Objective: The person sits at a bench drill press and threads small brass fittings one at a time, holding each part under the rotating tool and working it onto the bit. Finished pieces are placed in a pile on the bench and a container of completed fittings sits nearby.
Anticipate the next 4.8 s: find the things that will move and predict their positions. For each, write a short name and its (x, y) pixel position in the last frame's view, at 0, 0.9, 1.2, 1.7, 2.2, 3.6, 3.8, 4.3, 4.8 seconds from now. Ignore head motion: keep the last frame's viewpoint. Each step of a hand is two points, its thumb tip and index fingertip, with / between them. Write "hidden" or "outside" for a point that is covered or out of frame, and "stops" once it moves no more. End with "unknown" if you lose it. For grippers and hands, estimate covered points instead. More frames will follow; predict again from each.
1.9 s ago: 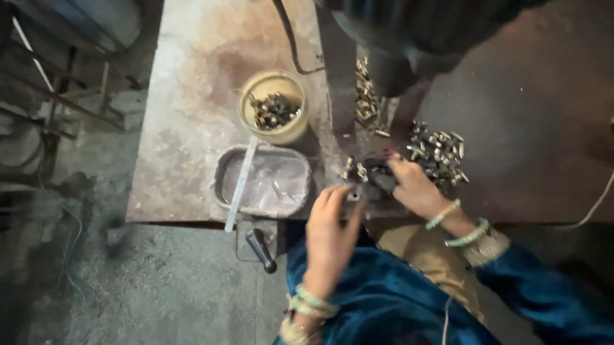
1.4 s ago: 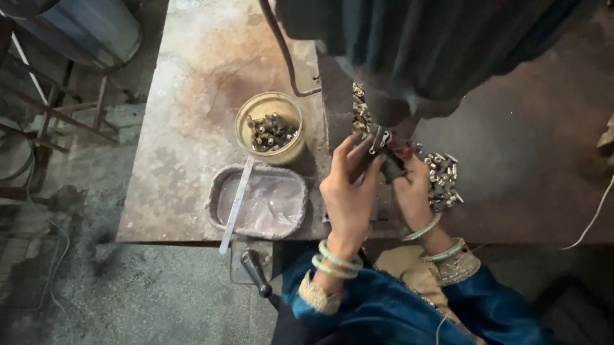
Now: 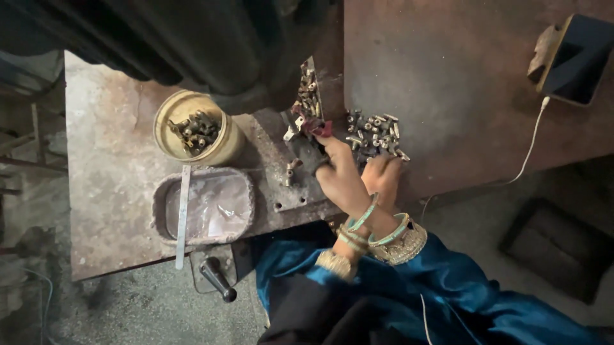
dark metal holding tool with red cloth: (311, 146) (317, 131) (337, 139) (326, 151) (334, 143) (308, 151) (314, 153) (324, 167) (307, 181)
small brass fitting: (294, 128) (297, 120) (316, 123) (309, 136) (317, 123) (290, 131) (294, 134) (306, 157) hidden
small brass fitting: (292, 171) (292, 171) (292, 171) (292, 171) (292, 171) (280, 192) (273, 187) (283, 168) (293, 149)
left hand: (394, 176)/(398, 160) (378, 196)/(380, 186) (256, 235)/(258, 222) (235, 229)/(235, 223) (262, 228)/(260, 218) (268, 206)/(259, 191) (262, 201)/(247, 181) (267, 196)/(265, 174) (239, 189)/(227, 173)
right hand: (317, 161)/(309, 135) (330, 148)/(327, 123) (341, 159)/(340, 132) (325, 167)/(315, 150) (341, 162)/(342, 135) (312, 166)/(290, 146) (314, 163)/(293, 145) (331, 182)/(310, 163) (338, 196)/(313, 184)

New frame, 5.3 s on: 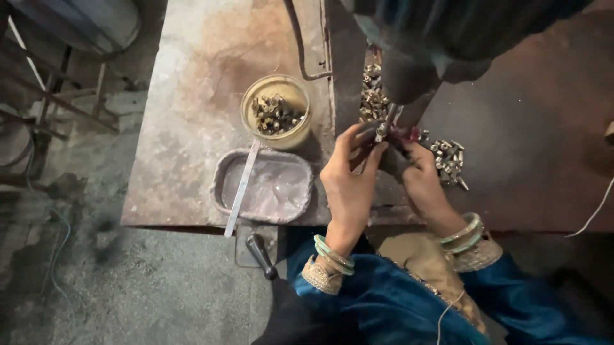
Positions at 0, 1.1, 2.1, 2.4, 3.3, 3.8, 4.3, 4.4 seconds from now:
dark metal holding tool with red cloth: (396, 153) (401, 138) (395, 138) (409, 146) (406, 155) (400, 154) (396, 154) (396, 150)
small brass fitting: hidden (361, 177) (361, 177) (361, 177) (361, 177) (361, 177) (346, 168) (338, 181)
left hand: (381, 147)/(365, 125) (401, 192)/(405, 182) (467, 216)/(478, 203) (343, 219)/(349, 203) (338, 216)/(334, 209) (352, 199)/(349, 191) (348, 183)/(343, 167) (340, 190)/(335, 174)
right hand: (391, 164)/(381, 145) (406, 148)/(381, 129) (404, 157)/(400, 130) (403, 174)/(403, 146) (404, 176)/(410, 155) (400, 165)/(391, 144) (397, 160)/(384, 145) (399, 162)/(392, 145)

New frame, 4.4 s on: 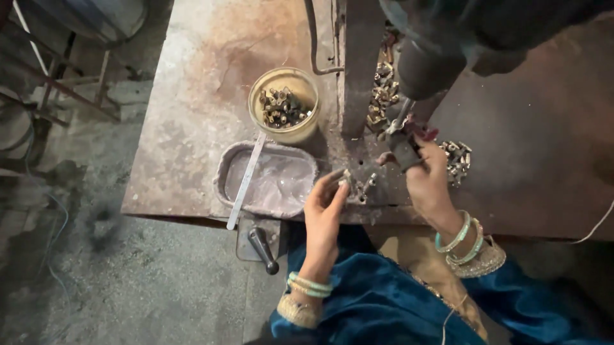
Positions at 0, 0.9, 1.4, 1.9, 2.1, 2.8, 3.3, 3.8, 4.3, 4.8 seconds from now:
dark metal holding tool with red cloth: (405, 149) (398, 168) (385, 176) (399, 155) (400, 150) (408, 139) (406, 138) (403, 151) (418, 158) (406, 153)
small brass fitting: (395, 127) (384, 155) hidden hidden hidden hidden hidden hidden hidden hidden
small brass fitting: (345, 179) (351, 171) (355, 166) (389, 134) (392, 126) (387, 131) (386, 128) (388, 133) (403, 137) (392, 131)
left hand: (348, 188)/(343, 172) (349, 172)/(356, 153) (332, 160)/(325, 141) (383, 148)/(372, 130) (369, 157)/(362, 139) (381, 202)/(385, 186) (389, 182)/(395, 163) (401, 211)/(399, 202) (299, 206)/(300, 201) (333, 213)/(332, 205)
right hand: (407, 162)/(401, 145) (397, 183)/(386, 158) (405, 199)/(385, 174) (393, 160)/(385, 141) (400, 161)/(386, 147) (400, 143)/(386, 131) (403, 144)/(387, 132) (410, 169)/(406, 141) (414, 172)/(407, 159) (411, 177)/(421, 148)

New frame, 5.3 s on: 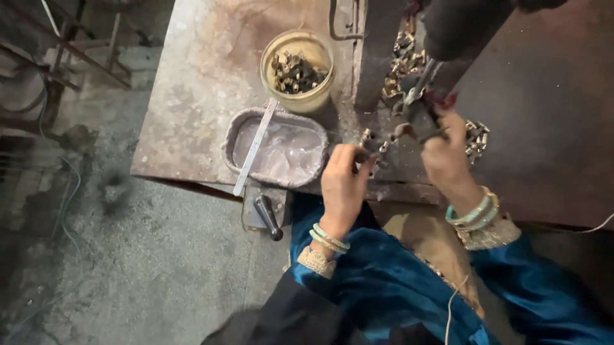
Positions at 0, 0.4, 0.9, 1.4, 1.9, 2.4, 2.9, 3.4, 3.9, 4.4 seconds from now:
dark metal holding tool with red cloth: (424, 120) (415, 117) (416, 130) (410, 159) (390, 152) (414, 126) (408, 124) (411, 120) (405, 113) (404, 119)
small brass fitting: (413, 97) (403, 94) (400, 107) (391, 143) hidden hidden hidden hidden hidden hidden
small brass fitting: (366, 138) (361, 133) (380, 124) (369, 132) (360, 138) (405, 98) (398, 102) (398, 99) (393, 97) (388, 106)
left hand: (373, 161)/(365, 154) (359, 146)/(362, 130) (373, 143)/(358, 113) (364, 147)/(363, 129) (360, 145)/(354, 129) (398, 112)/(386, 85) (437, 177)/(427, 172) (427, 181)/(425, 167) (441, 141)/(446, 133) (443, 161)/(438, 160)
right hand: (413, 130)/(410, 107) (411, 128)/(403, 109) (413, 143)/(403, 115) (404, 169)/(394, 146) (411, 168)/(393, 140) (408, 126)/(404, 110) (417, 144)/(417, 119) (420, 142)/(420, 105) (417, 129)/(408, 90) (411, 133)/(400, 107)

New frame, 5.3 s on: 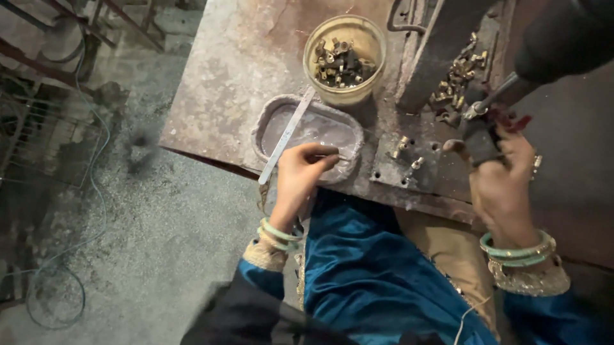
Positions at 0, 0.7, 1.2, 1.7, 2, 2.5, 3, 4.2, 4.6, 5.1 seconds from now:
dark metal holding tool with red cloth: (482, 138) (473, 123) (465, 129) (466, 135) (444, 164) (422, 155) (456, 133) (480, 106) (462, 109) (464, 133)
small brass fitting: (474, 111) (465, 97) (459, 101) (452, 107) (428, 147) hidden hidden hidden hidden hidden
small brass fitting: (399, 148) (399, 148) (401, 134) (439, 105) (421, 125) (401, 148) (457, 104) (458, 100) (444, 94) (456, 108)
left hand: (336, 162)/(336, 153) (402, 176)/(399, 167) (396, 142)/(394, 131) (433, 127)/(424, 89) (396, 154)/(414, 129) (373, 121)/(369, 104) (449, 121)/(440, 94) (452, 148)/(458, 136) (453, 192)/(465, 181) (326, 167)/(329, 163)
right hand: (471, 148)/(477, 123) (467, 146)/(478, 126) (459, 139)/(448, 113) (459, 140)/(448, 114) (441, 171)/(432, 144) (442, 186)/(425, 160) (449, 135)/(447, 116) (482, 112)/(459, 100) (463, 133)/(458, 105) (458, 155)/(476, 140)

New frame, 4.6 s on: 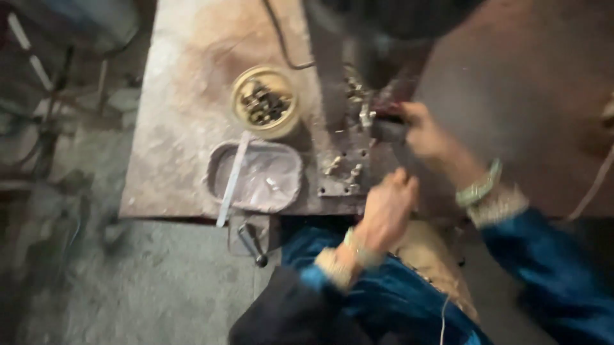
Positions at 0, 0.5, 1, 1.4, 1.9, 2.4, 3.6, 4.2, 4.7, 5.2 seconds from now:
dark metal holding tool with red cloth: (388, 126) (399, 145) (401, 148) (392, 144) (391, 140) (389, 141) (394, 176) (381, 169) (391, 142) (388, 139)
small brass fitting: (366, 116) (383, 126) (386, 124) (376, 124) (374, 121) (374, 118) (375, 160) hidden hidden hidden
small brass fitting: (333, 166) (333, 166) (333, 166) (333, 166) (338, 173) (342, 180) hidden (363, 163) (380, 121) (370, 124)
left hand: (401, 197)/(407, 185) (286, 197)/(288, 192) (311, 202)/(311, 194) (351, 197)/(347, 192) (340, 175)/(338, 161) (339, 186)/(331, 171) (340, 173)/(342, 153) (351, 166)/(345, 150) (357, 153)/(356, 135) (443, 175)/(427, 165)
right hand: (394, 144)/(383, 122) (400, 164)/(409, 149) (403, 163)/(404, 148) (388, 147)/(382, 130) (388, 149)/(375, 130) (384, 149)/(371, 129) (393, 188)/(379, 165) (389, 183)/(377, 156) (389, 156)/(381, 132) (392, 149)/(379, 126)

